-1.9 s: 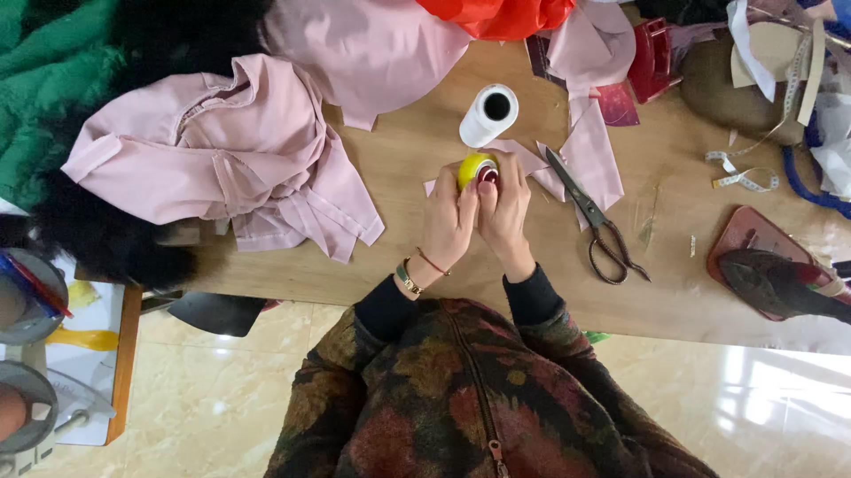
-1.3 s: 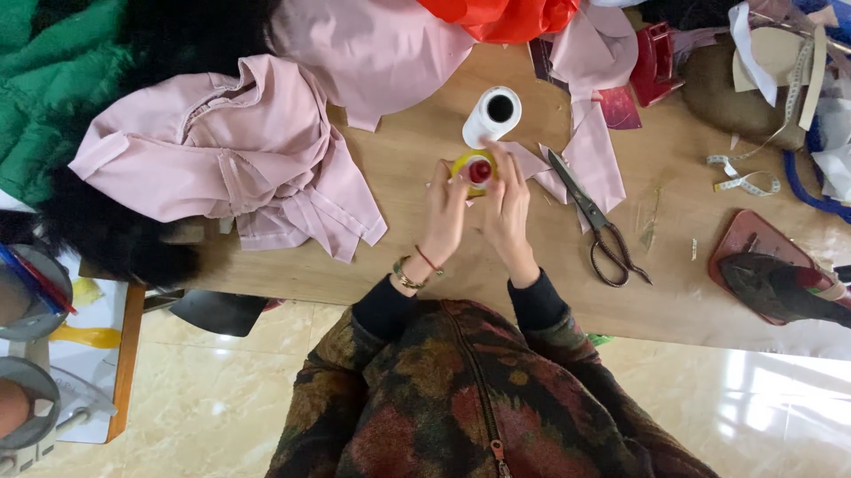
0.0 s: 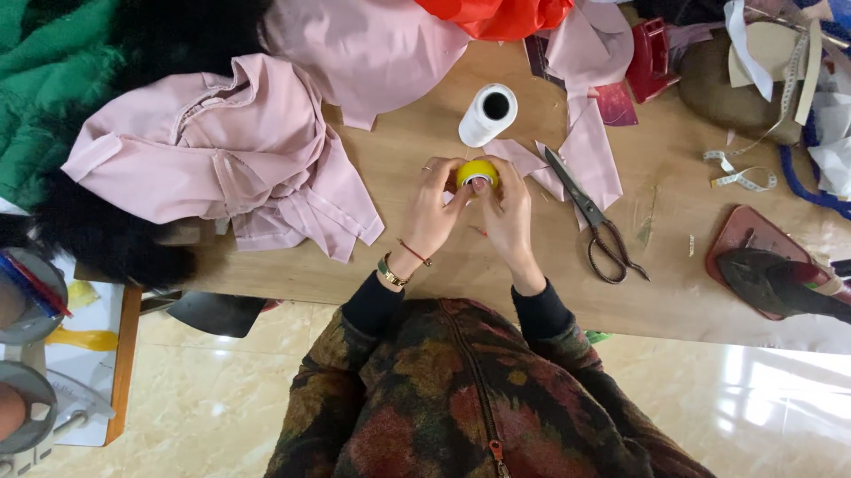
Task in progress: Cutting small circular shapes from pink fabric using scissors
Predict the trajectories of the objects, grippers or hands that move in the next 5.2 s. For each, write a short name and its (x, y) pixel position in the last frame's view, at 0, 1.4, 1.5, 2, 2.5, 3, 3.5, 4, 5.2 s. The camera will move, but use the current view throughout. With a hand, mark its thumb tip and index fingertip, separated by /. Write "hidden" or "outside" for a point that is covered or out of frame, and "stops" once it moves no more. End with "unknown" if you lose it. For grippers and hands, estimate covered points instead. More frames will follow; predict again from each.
yellow tape roll: (477, 175) (396, 161) (396, 163) (396, 163) (396, 163) (402, 163) (448, 190) stops
small maroon spool: hidden (444, 190) (443, 188) (431, 163) (422, 161) (456, 150) stops
small pink fabric scrap: (435, 193) (435, 193) (435, 193) (442, 194) (434, 202) (455, 175) stops
red pencil: (480, 232) (480, 232) (480, 232) (480, 232) (480, 232) (480, 232) (480, 232) (495, 230) (502, 205)
left hand: (471, 187)/(466, 165) (410, 180)/(409, 168) (417, 184)/(416, 174) (423, 187)/(424, 181) (417, 189)/(415, 180) (407, 182)/(405, 167) (446, 209)/(440, 189) (444, 206)/(430, 187) (449, 207)/(436, 169)
right hand: (479, 179)/(479, 161) (448, 188)/(443, 180) (443, 187)/(442, 174) (452, 183)/(454, 165) (422, 177)/(422, 148) (467, 172)/(474, 146) (509, 219)/(516, 200) (500, 229)/(508, 210) (505, 220)/(500, 215)

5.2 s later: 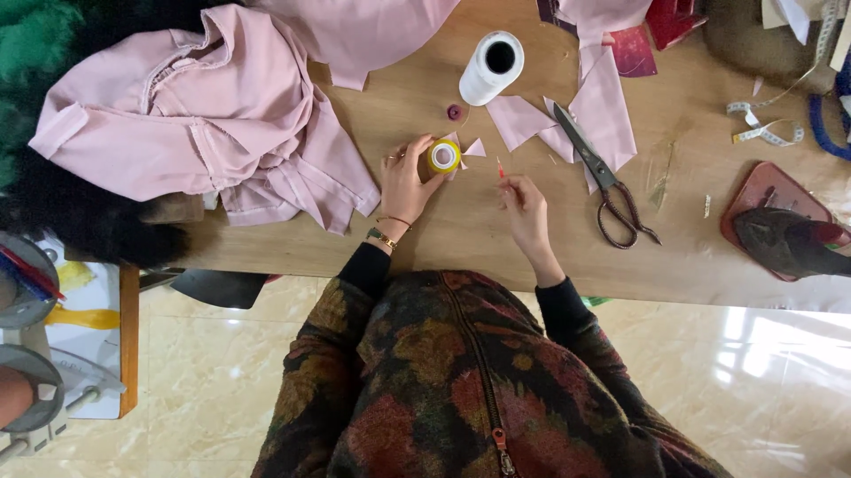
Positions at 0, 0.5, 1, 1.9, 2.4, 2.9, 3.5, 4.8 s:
red pencil: (503, 175) (499, 172) (450, 147) (420, 152) (401, 155) (419, 146) (411, 164) hidden
right hand: (507, 188)/(501, 183) (492, 153)/(492, 151) (504, 139)/(473, 144) (452, 163)/(446, 160) (443, 160)/(447, 162) (446, 140)/(445, 145) (445, 157)/(447, 158) (436, 151)/(437, 152)

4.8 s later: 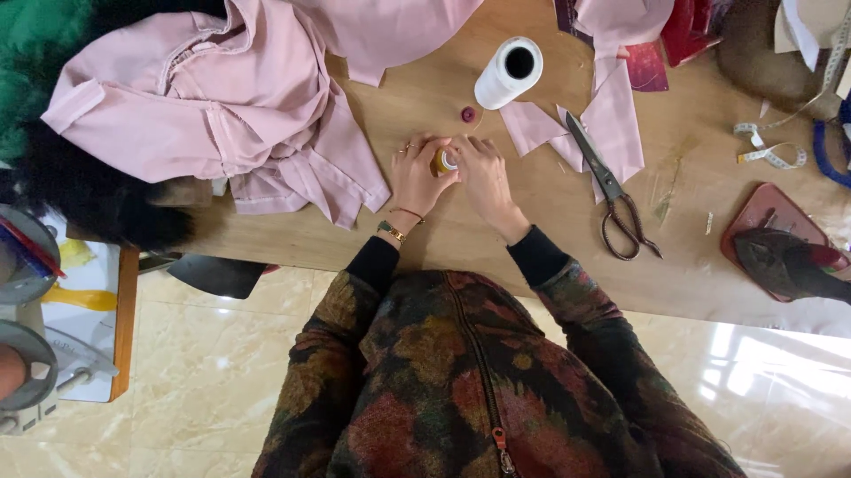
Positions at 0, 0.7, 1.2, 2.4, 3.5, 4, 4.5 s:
yellow tape roll: (445, 161) (446, 161) (458, 164) (431, 140) (411, 130) stops
small pink fabric scrap: (471, 145) (471, 145) (471, 145) (471, 145) (461, 163) (457, 162) (454, 167)
red pencil: hidden hidden (514, 156) (486, 159) (482, 156) stops
left hand: (456, 174)/(448, 141) (458, 176)/(450, 141) (466, 182)/(454, 146) (440, 152)/(421, 120) (435, 162)/(431, 153) stops
right hand: (449, 151)/(451, 152) (450, 151)/(453, 152) (524, 148)/(513, 157) (471, 158)/(470, 159) (462, 156)/(463, 149) (465, 155)/(470, 153) (465, 162)/(473, 163)

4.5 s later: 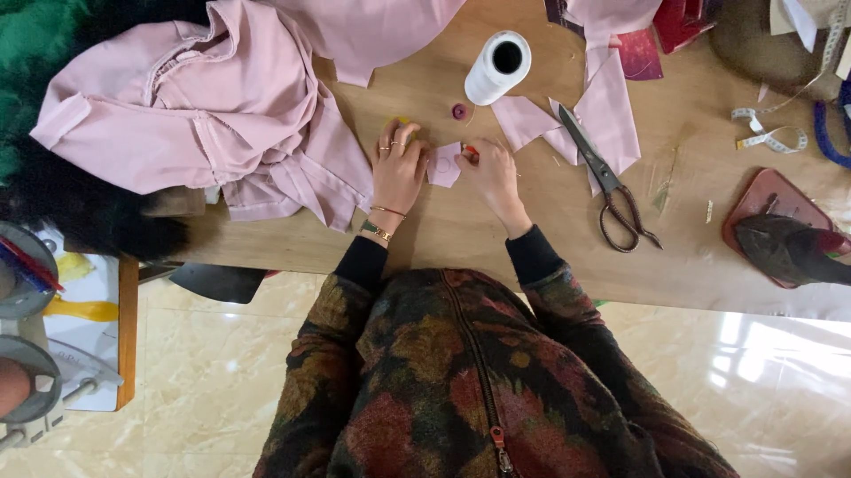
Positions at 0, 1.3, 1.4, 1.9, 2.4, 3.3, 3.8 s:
yellow tape roll: (400, 129) (385, 127) stops
small pink fabric scrap: (444, 165) (429, 140) (425, 139) (427, 139) (418, 145) stops
red pencil: (471, 153) (476, 184) (473, 194) (533, 163) (506, 168) (548, 110) (570, 139)
white thread cone: (499, 68) (499, 68) (499, 68) (499, 68) (499, 68) (525, 62) (541, 116)
left hand: (425, 158)/(424, 149) (426, 163)/(422, 144) (422, 160)/(419, 142) (444, 172)/(440, 155) (435, 183)/(427, 163) (446, 192)/(449, 185) (445, 188)/(446, 179)
right hand: (458, 159)/(466, 160) (467, 193)/(477, 166) (457, 199)/(467, 177) (514, 169)/(528, 145) (495, 174)/(506, 150) (547, 44)/(569, 45) (570, 103)/(573, 101)

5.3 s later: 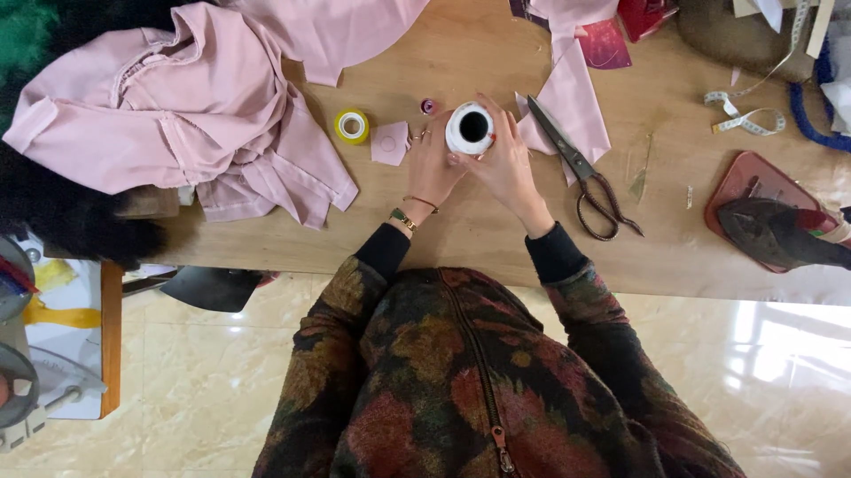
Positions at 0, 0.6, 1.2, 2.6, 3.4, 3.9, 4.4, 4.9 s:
red pencil: hidden (510, 160) hidden hidden (590, 112) (580, 104) (601, 168) (566, 165)
white thread cone: (469, 129) (468, 159) (470, 137) (512, 62) stops
large tailor's scissors: (581, 167) (581, 167) (581, 167) (548, 137) (600, 116) (693, 156) stops
long jagged pink fabric strip: (566, 113) (566, 113) (566, 113) (566, 113) (566, 113) (550, 103) (564, 147) (587, 145)
left hand: (471, 153)/(456, 109) (453, 130)/(481, 155) (438, 167)/(453, 177) (444, 194)/(433, 154) (415, 191)/(413, 170) (423, 174)/(423, 173) (453, 199)/(451, 177) (467, 209)/(467, 189)
right hand: (448, 157)/(477, 100) (475, 183)/(472, 131) (464, 162)/(478, 110) (528, 147)/(548, 132) (576, 116)/(596, 109) (563, 94)/(574, 98) (580, 164)/(601, 153) (547, 168)/(558, 151)

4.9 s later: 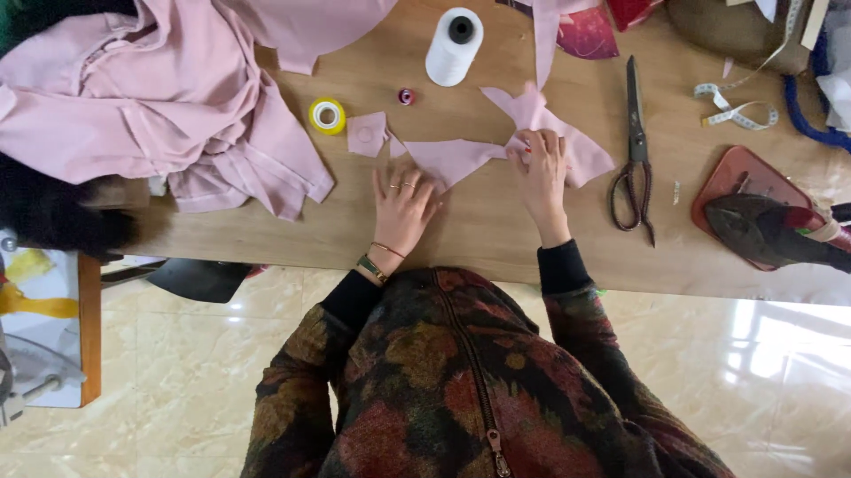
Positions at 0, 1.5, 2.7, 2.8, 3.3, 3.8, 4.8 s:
yellow tape roll: (327, 117) (453, 164) (452, 165) (453, 164) (447, 167) (449, 166) (441, 152)
red pencil: (529, 151) (547, 156) (465, 168) (463, 167) (454, 161) (468, 135) (495, 84)
left hand: (434, 202)/(431, 183) (458, 184)/(440, 133) (454, 180)/(449, 151) (454, 181)/(450, 151) (456, 181)/(445, 151) (458, 183)/(449, 151) (452, 168)/(436, 138)
right hand: (511, 156)/(520, 137) (536, 148)/(541, 135) (459, 164)/(459, 165) (458, 169)/(459, 170) (455, 144)/(455, 147) (455, 159)/(457, 159) (499, 105)/(486, 88)

